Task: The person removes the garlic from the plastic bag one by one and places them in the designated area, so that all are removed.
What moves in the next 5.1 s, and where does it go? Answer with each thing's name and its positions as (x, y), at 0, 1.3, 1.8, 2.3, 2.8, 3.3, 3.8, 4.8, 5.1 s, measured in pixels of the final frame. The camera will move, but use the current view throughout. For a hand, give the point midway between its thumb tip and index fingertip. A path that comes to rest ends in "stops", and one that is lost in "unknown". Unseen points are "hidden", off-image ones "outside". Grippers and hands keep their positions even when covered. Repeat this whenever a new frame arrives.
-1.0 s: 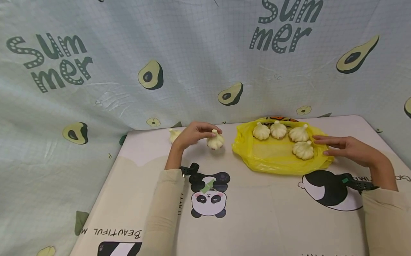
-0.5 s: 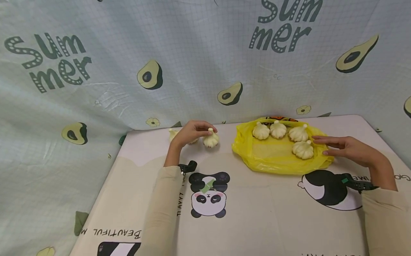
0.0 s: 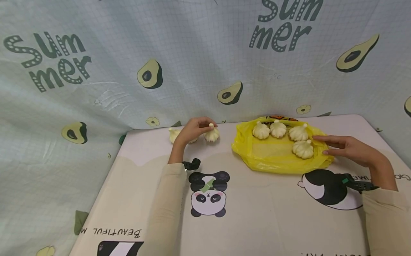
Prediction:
left hand: (212, 127) (207, 128) (207, 129) (206, 129) (206, 129) (204, 128) (206, 126) (217, 124) (230, 125)

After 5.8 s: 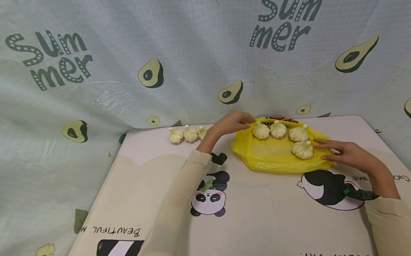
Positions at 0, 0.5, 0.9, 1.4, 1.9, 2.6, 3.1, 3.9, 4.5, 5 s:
white garlic bulb: (261, 131) (261, 131) (262, 133) (263, 134) (263, 136) (263, 136) (263, 137) (263, 133) (256, 132) (248, 132)
left hand: (250, 124) (255, 123) (261, 126) (265, 127) (266, 128) (267, 131) (267, 130) (266, 126) (259, 126) (251, 127)

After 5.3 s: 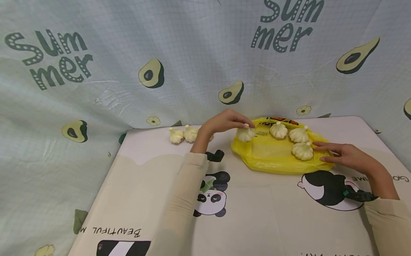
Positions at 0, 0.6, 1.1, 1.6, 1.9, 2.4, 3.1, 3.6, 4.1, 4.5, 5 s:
white garlic bulb: (245, 134) (239, 136) (239, 137) (234, 138) (229, 138) (219, 140) (215, 142) (210, 141) (198, 146) (182, 148) (177, 148)
left hand: (249, 128) (241, 130) (240, 131) (236, 131) (231, 133) (220, 134) (216, 136) (210, 136) (197, 140) (181, 141) (176, 142)

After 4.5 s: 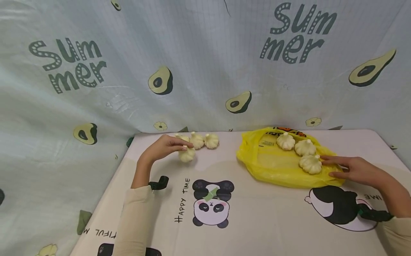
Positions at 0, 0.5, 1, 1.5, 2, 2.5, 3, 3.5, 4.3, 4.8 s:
white garlic bulb: (187, 154) (182, 154) (179, 154) (176, 154) (174, 157) (178, 158) stops
left hand: (187, 148) (182, 148) (177, 147) (174, 147) (173, 149) (176, 151) (178, 152) (175, 149) (184, 141) (215, 141)
right hand: (320, 169) (319, 169) (320, 170) (320, 169) (318, 169) (322, 161) stops

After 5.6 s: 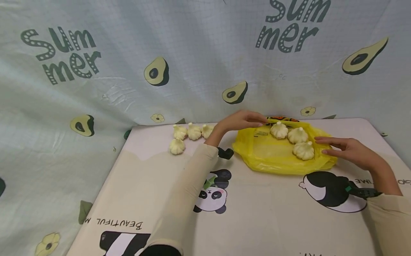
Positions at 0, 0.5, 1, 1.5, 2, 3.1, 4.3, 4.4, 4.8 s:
white garlic bulb: (279, 130) (279, 130) (280, 129) (280, 129) (280, 131) (270, 130) (251, 137) (249, 138) (239, 138)
left hand: (262, 124) (277, 122) (281, 123) (281, 123) (282, 123) (272, 121) (252, 128) (250, 128) (240, 129)

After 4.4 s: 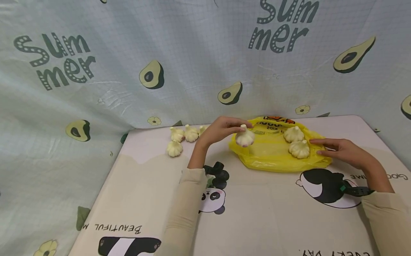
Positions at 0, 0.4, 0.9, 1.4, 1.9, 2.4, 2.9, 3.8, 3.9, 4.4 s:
white garlic bulb: (245, 137) (234, 138) (223, 139) (217, 143) (210, 146) (203, 147) (198, 148) (191, 147) stops
left hand: (246, 128) (235, 129) (224, 133) (219, 137) (211, 139) (205, 141) (199, 141) (193, 141) stops

